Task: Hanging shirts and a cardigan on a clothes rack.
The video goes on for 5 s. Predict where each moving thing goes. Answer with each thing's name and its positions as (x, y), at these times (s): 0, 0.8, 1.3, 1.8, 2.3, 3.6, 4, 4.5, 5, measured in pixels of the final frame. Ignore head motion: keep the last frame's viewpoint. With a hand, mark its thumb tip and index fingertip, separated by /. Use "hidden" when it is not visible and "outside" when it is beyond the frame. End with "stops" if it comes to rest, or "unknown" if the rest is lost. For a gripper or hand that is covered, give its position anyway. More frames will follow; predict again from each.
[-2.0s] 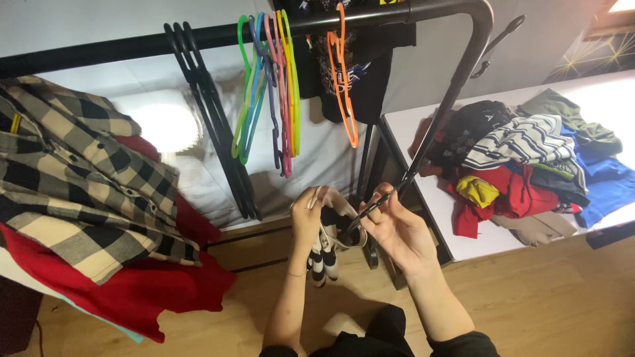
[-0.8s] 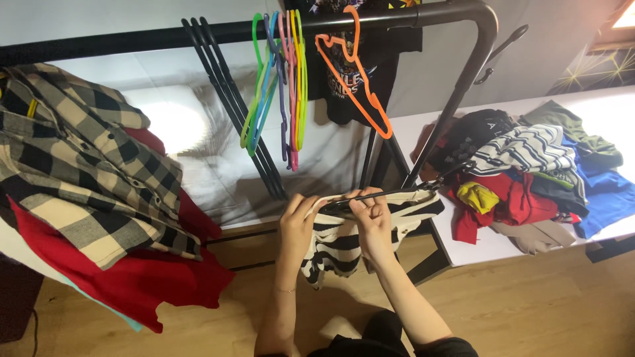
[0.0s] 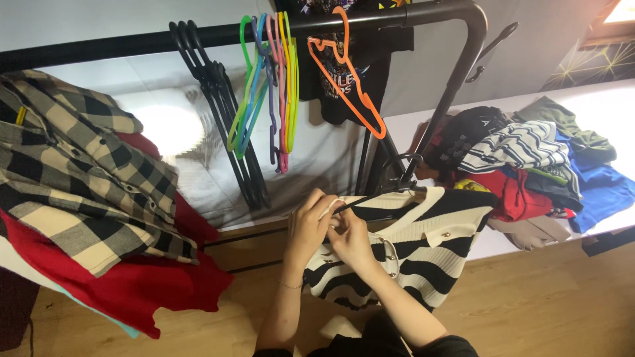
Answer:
black and cream striped cardigan: (407, 248) (341, 243) (359, 249) (344, 236) (349, 241) (355, 221) (357, 231) (350, 222) (370, 223)
black plastic hanger: (392, 190) (371, 211) (367, 195) (380, 200) (358, 190) (331, 166) (335, 169) (366, 161) (387, 169)
left hand: (337, 204)/(336, 199) (327, 223)/(316, 220) (288, 223)/(284, 215) (287, 217)/(288, 202) (301, 206)/(299, 194) (285, 197)/(285, 184) (284, 195)/(284, 186) (301, 196)/(298, 184) (288, 180)/(295, 177)
right hand: (326, 224)/(330, 211) (396, 222)/(404, 187) (424, 210)/(422, 193) (425, 214)/(414, 200) (406, 207)/(398, 191) (449, 173)/(447, 169) (480, 168)/(475, 168) (428, 173)/(427, 161) (449, 183)/(445, 170)

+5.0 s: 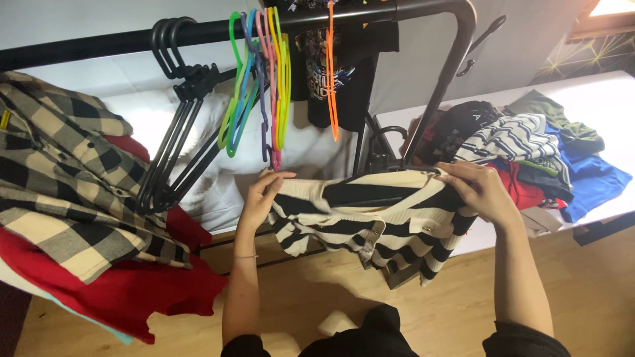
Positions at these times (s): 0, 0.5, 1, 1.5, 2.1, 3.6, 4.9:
black and cream striped cardigan: (367, 220) (365, 221) (365, 220) (346, 233) (270, 277) (160, 180) (273, 177)
black plastic hanger: (382, 166) (379, 157) (355, 155) (339, 182) (242, 222) (91, 84) hidden
left hand: (283, 179)/(291, 177) (305, 191)/(300, 178) (289, 183)/(285, 176) (269, 214)/(265, 208) (175, 285)/(173, 282) (87, 176)/(71, 169) (386, 231)/(391, 219)
right hand: (444, 177)/(439, 164) (443, 174)/(439, 158) (432, 178)/(433, 160) (414, 189)/(409, 177) (317, 190)/(310, 184) (201, 136)/(190, 120) (431, 187)/(437, 167)

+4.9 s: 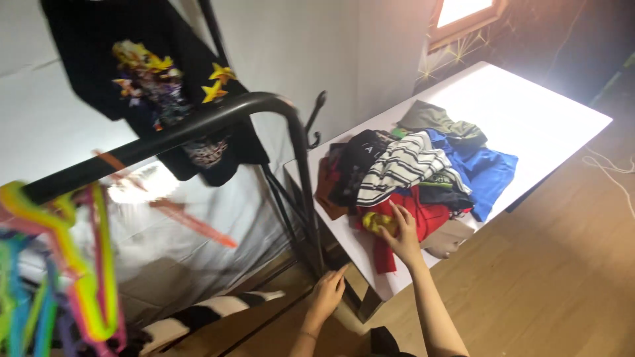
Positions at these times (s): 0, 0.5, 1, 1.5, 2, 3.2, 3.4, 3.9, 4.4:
beige collared shirt: (449, 238) (449, 238) (449, 238) (449, 238) (452, 267) (401, 234) (390, 237) (417, 262) (430, 251)
pile of mixed colorful clothes: (412, 183) (441, 194) (450, 189) (446, 188) (444, 193) (457, 178) (457, 178) (462, 173) (463, 174)
left hand: (342, 279)/(346, 265) (379, 233)/(368, 211) (379, 223)/(372, 194) (379, 217)/(374, 197) (419, 265)/(423, 252) (405, 207)/(400, 199) (400, 213)/(394, 207) (407, 243)/(383, 226) (416, 240)/(405, 221)
right hand: (383, 228)/(387, 206) (401, 211)/(410, 185) (472, 164)/(485, 152) (448, 182)/(450, 170) (459, 232)/(451, 225) (464, 211)/(468, 192) (459, 217)/(461, 197) (458, 218)/(463, 205) (426, 209)/(425, 197)

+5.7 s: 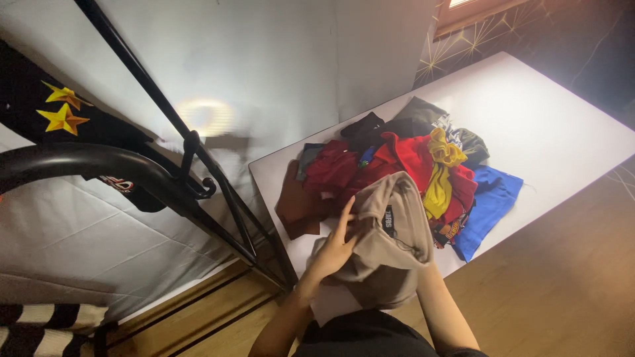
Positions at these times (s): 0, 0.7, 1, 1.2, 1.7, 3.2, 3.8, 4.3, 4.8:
beige collared shirt: (385, 243) (374, 243) (357, 253) (357, 248) (362, 263) (364, 267) (356, 267) (356, 269) (355, 274)
left hand: (359, 226)/(347, 195) (343, 204)/(339, 184) (327, 210)/(327, 197) (329, 224)/(333, 216) (321, 234)/(325, 224) (353, 231)/(353, 219) (349, 214)/(345, 213) (345, 218)/(347, 219) (342, 224)/(344, 219)
right hand: (387, 229)/(387, 207) (412, 222)/(406, 200) (388, 248)/(394, 210) (383, 250)/(383, 221) (439, 277)/(407, 231) (369, 227)/(362, 217) (352, 242)/(348, 235) (356, 231)/(357, 226) (363, 229)/(362, 219)

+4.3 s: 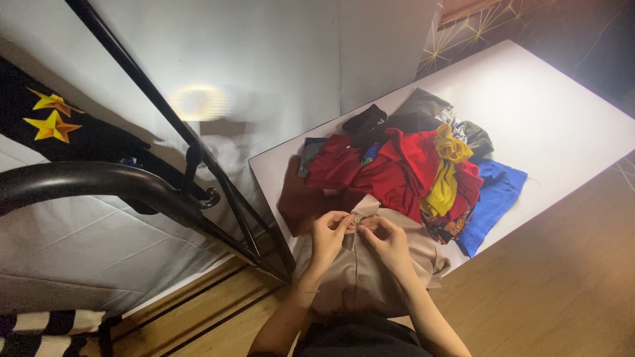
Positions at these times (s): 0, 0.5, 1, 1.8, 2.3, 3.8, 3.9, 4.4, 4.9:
left hand: (351, 216)/(353, 216) (348, 222)/(350, 217) (361, 234)/(352, 225) (355, 232)/(353, 228) (352, 228)/(350, 224) (354, 234)/(353, 232) (354, 234)/(354, 233) (357, 231)/(357, 230) (329, 224)/(334, 221)
right hand: (363, 229)/(363, 224) (370, 227)/(369, 217) (365, 230)/(365, 216) (362, 236)/(365, 230) (363, 235)/(365, 232) (368, 229)/(368, 235) (367, 230)/(371, 225) (374, 233)/(372, 229) (382, 224)/(378, 223)

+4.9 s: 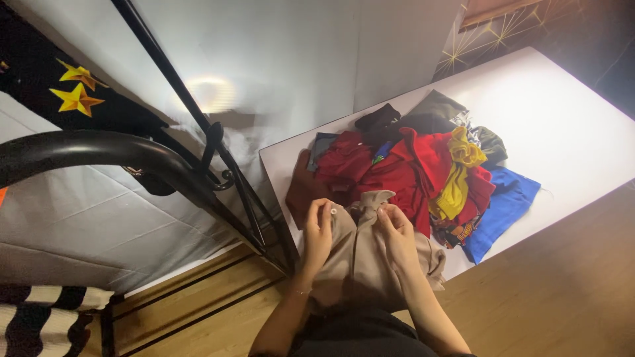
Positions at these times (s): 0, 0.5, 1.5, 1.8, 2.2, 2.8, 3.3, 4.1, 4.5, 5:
beige collared shirt: (365, 258) (363, 270) (349, 275) (348, 272) (348, 268) (354, 271) (357, 267) (345, 264) (335, 266) (324, 279)
left hand: (330, 205)/(335, 204) (338, 247)/(333, 242) (286, 271)/(288, 269) (287, 268)/(286, 266) (288, 254)/(288, 251) (302, 261)/(286, 246) (303, 267)/(295, 265) (269, 252)/(274, 257) (263, 247)/(263, 248) (254, 260)/(256, 258)
right hand: (381, 210)/(377, 209) (359, 218)/(356, 215) (299, 275)/(302, 268) (299, 269)/(301, 263) (293, 269)/(295, 257) (307, 241)/(307, 237) (308, 229)/(309, 227) (274, 263)/(272, 255) (268, 259)/(270, 252) (262, 263)/(263, 259)

